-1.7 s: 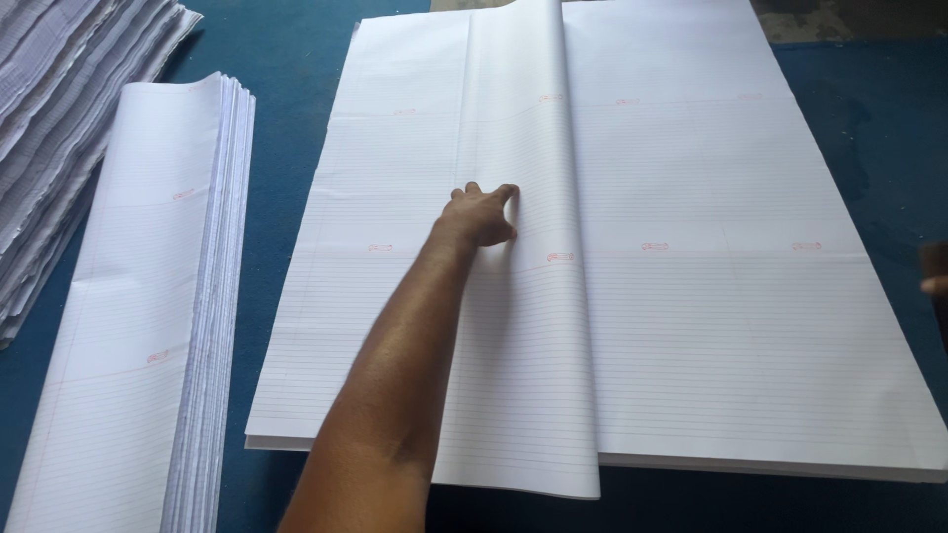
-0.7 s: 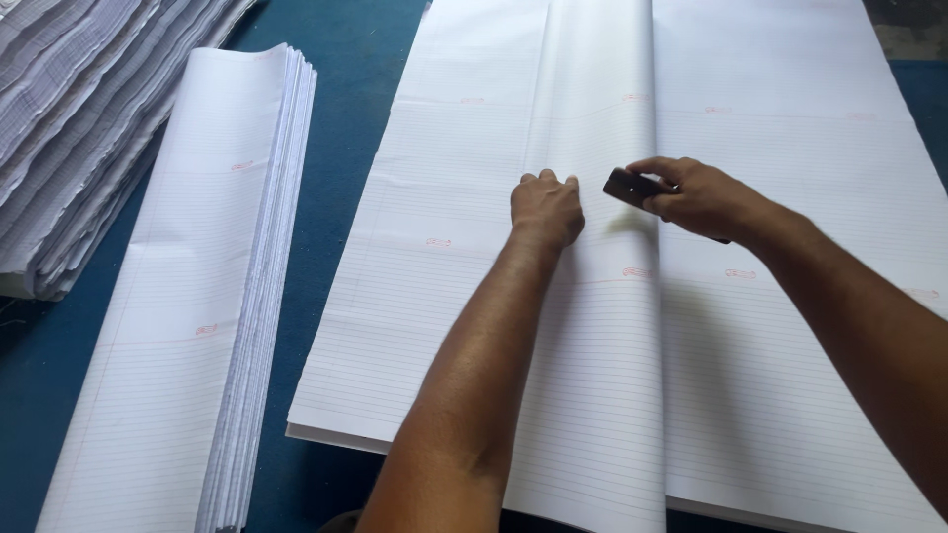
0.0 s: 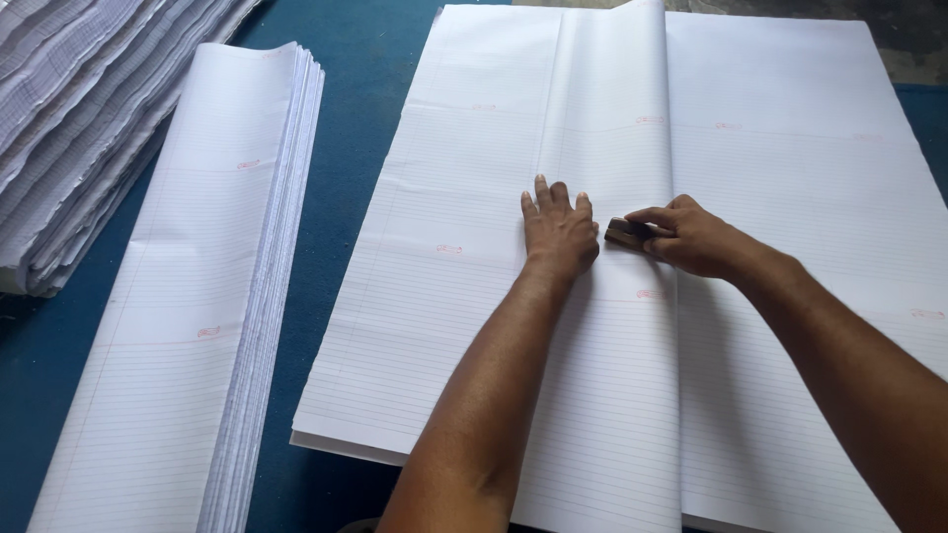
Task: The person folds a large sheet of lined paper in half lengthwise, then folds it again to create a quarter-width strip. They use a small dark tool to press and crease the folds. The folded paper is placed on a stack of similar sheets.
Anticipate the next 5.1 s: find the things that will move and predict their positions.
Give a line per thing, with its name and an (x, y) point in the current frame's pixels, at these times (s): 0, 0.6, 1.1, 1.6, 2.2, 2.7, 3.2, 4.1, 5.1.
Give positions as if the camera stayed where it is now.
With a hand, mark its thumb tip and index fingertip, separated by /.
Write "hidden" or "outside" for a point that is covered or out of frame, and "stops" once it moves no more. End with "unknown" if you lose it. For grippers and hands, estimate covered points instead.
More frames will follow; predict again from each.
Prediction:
folded lined paper strip: (604, 237) (602, 237) (596, 233) (591, 230) (591, 229) (590, 230) (588, 231) (583, 233) (576, 243)
small dark creasing tool: (655, 243) (659, 235) (653, 239) (641, 236) (640, 223) (643, 198) (640, 175) (632, 152) (633, 178)
left hand: (594, 224)/(583, 195) (589, 223)/(577, 200) (601, 214)/(577, 178) (600, 200)/(570, 170) (596, 201)/(568, 164) (592, 201)/(556, 166) (590, 201)/(554, 167) (590, 201)/(566, 184) (575, 181)/(554, 148)
right hand: (647, 247)/(629, 222) (651, 238)/(636, 216) (642, 245)/(632, 221) (637, 246)/(624, 222) (633, 236)/(623, 209) (633, 207)/(622, 184) (630, 185)/(622, 162) (625, 159)/(618, 138) (625, 188)/(614, 164)

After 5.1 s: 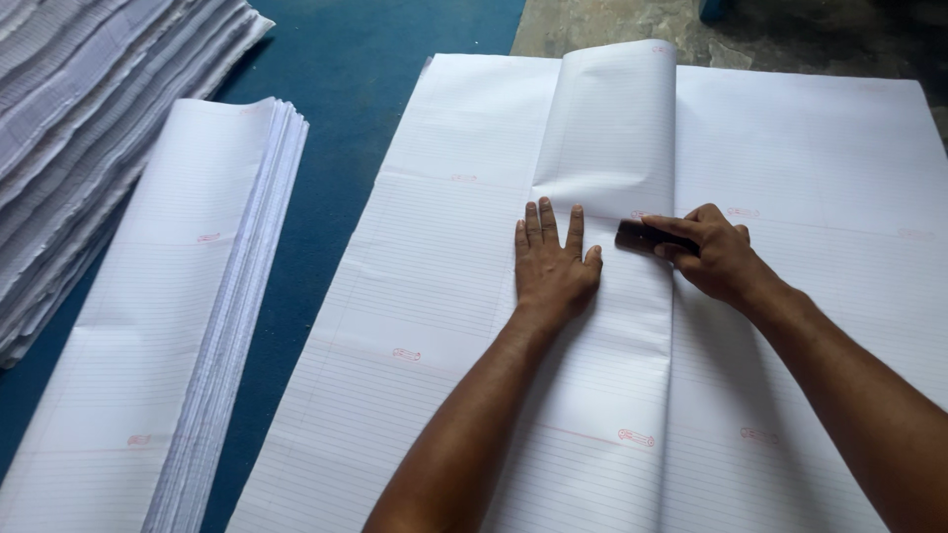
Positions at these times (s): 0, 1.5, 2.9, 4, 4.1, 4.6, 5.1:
small dark creasing tool: (668, 244) (655, 152) (677, 113) (693, 116) (692, 121) (682, 148) (678, 174)
left hand: (597, 249)/(573, 206) (592, 260)/(564, 219) (602, 261)/(571, 216) (605, 261)/(573, 214) (606, 268)/(575, 228) (607, 258)/(577, 218) (607, 240)/(579, 202)
right hand: (658, 256)/(645, 225) (649, 163)/(642, 135) (665, 117)/(672, 96) (683, 122)/(694, 101) (681, 128)/(690, 104) (671, 154)/(674, 131) (668, 182)/(668, 160)

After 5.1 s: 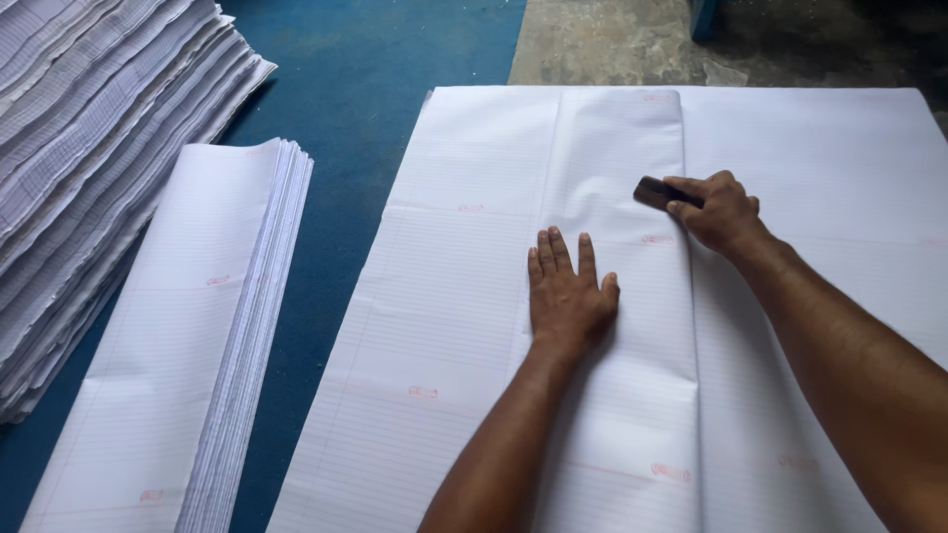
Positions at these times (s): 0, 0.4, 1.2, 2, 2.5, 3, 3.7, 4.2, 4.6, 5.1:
folded lined paper strip: (615, 343) (617, 336) (611, 328) (616, 330) (618, 329) (621, 329) (617, 352) (618, 345) (612, 334) (617, 323)
small dark creasing tool: (678, 201) (684, 234) (679, 259) (692, 317) (696, 362) (705, 396) (704, 396) (703, 396) (695, 406) (695, 427)
left hand: (611, 276)/(580, 236) (597, 314)/(552, 271) (526, 362)/(517, 359) (527, 357)/(523, 353) (525, 354)/(524, 354) (534, 348)/(526, 345) (533, 428)/(517, 416) (523, 422)/(518, 416) (525, 404)/(516, 404) (524, 388)/(517, 380)
right hand: (668, 210)/(667, 187) (674, 241)/(672, 216) (668, 266)/(664, 240) (680, 325)/(671, 295) (682, 372)/(673, 340) (691, 406)/(680, 370) (695, 410)/(681, 368) (686, 409)/(679, 368) (684, 419)/(675, 381) (684, 434)/(673, 398)

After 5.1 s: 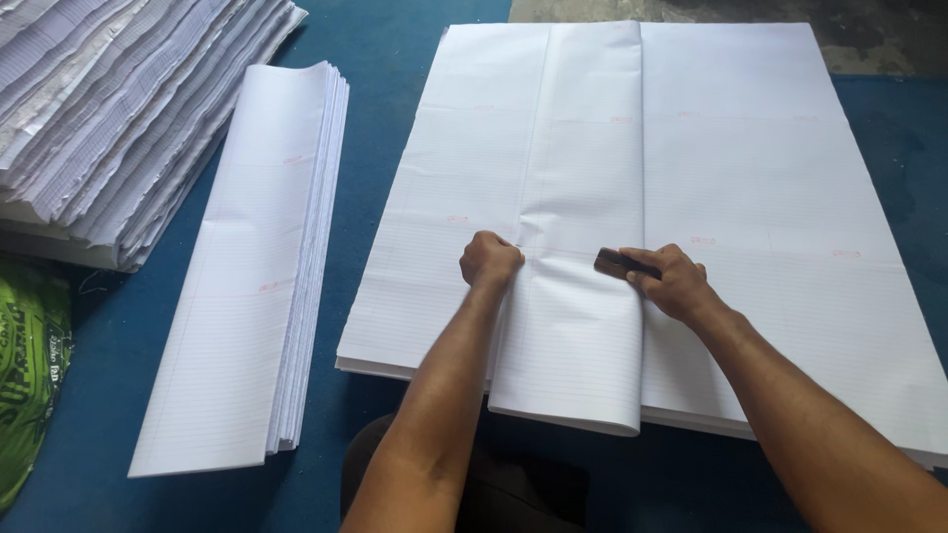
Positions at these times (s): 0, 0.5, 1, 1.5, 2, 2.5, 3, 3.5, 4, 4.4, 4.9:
folded lined paper strip: (584, 203) (585, 197) (585, 199) (582, 207) (586, 203) (584, 193) (580, 190) (575, 176) stops
small dark creasing tool: (637, 272) (636, 288) (638, 289) (635, 284) (640, 255) (636, 242) (636, 251) (631, 257) (631, 269) (631, 283) (634, 314)
left hand: (517, 257)/(511, 254) (513, 249)/(510, 248) (521, 273)/(511, 271) (510, 293)/(507, 289) (509, 291)/(509, 287) (511, 281)/(512, 276) (524, 285)/(504, 270) (514, 281)/(504, 283) stops
right hand: (629, 276)/(623, 256) (628, 298)/(622, 276) (629, 300)/(625, 275) (629, 289)/(626, 265) (633, 266)/(631, 242) (630, 250)/(626, 228) (629, 257)/(621, 239) (624, 264)/(618, 246) (624, 277)/(618, 258) (622, 293)/(616, 272) (626, 324)/(617, 299)

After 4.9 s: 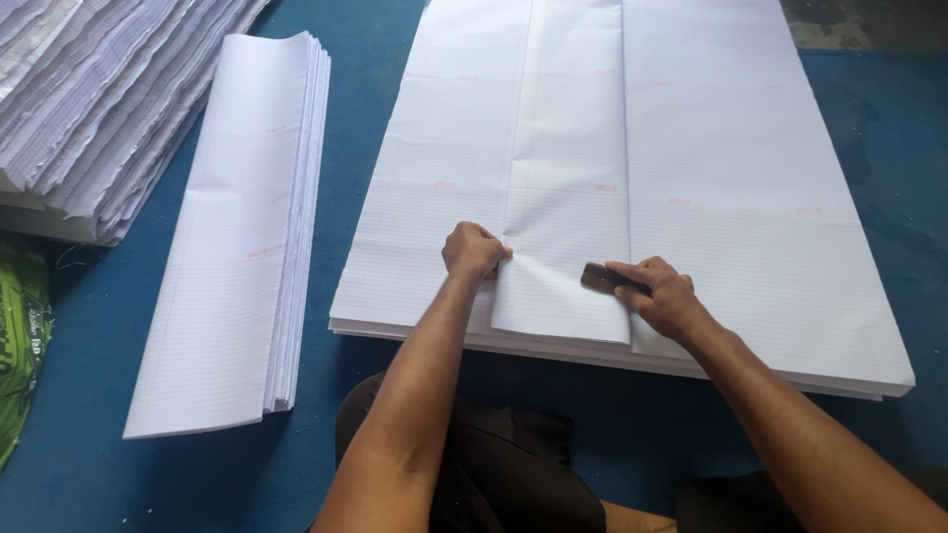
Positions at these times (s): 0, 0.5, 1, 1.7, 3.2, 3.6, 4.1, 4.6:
folded lined paper strip: (569, 147) (570, 146) (571, 146) (575, 141) (535, 158) (522, 166) (518, 167) (510, 164)
small dark creasing tool: (624, 286) (628, 314) (628, 328) (629, 339) (728, 292) (820, 295) (863, 299) (885, 305)
left hand: (509, 252)/(499, 252) (510, 253)/(501, 253) (510, 251)/(501, 250) (506, 256)/(498, 247) (542, 296)/(537, 261) (509, 316)/(505, 284) (532, 265)/(522, 238) (519, 244)/(528, 246)
right hand: (616, 295)/(607, 272) (620, 320)/(609, 297) (618, 335)/(606, 311) (618, 347)/(602, 321) (719, 285)/(726, 270) (822, 285)/(816, 273) (871, 298)/(873, 282) (905, 309)/(902, 293)

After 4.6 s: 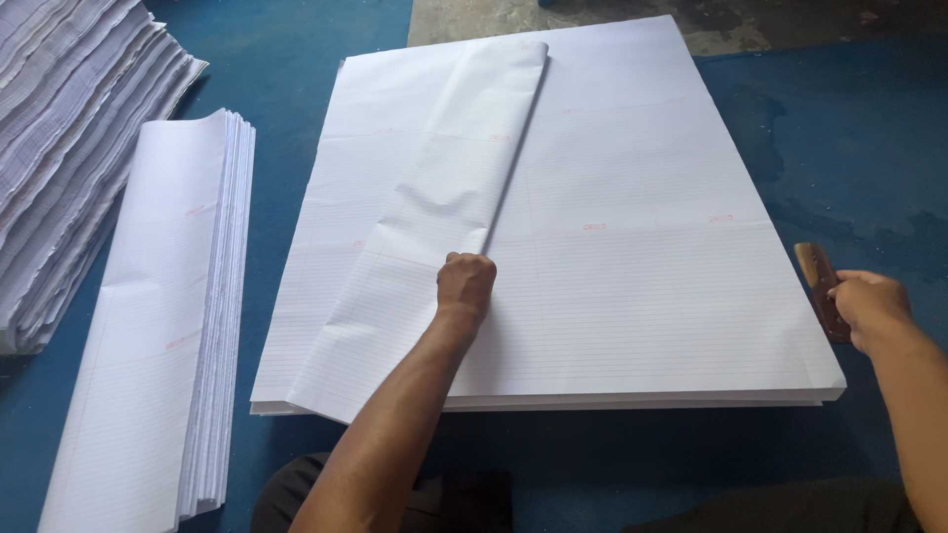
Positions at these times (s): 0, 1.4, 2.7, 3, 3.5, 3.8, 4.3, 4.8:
folded lined paper strip: (444, 204) (452, 168) (450, 232) (453, 233) (460, 238) (469, 237) (453, 236) (365, 230)
left hand: (465, 278)/(473, 279) (469, 202)/(470, 195) (414, 251)/(408, 247) (415, 257)/(401, 251) (439, 254)/(418, 269) (435, 248)/(416, 257) (417, 260)/(392, 241) (320, 243)/(306, 225)
right hand: (839, 294)/(836, 279) (609, 263)/(616, 242) (488, 281)/(502, 285) (491, 281)/(511, 281) (495, 276)/(511, 282) (504, 273)/(516, 273) (476, 262)/(493, 249) (389, 249)/(404, 232)

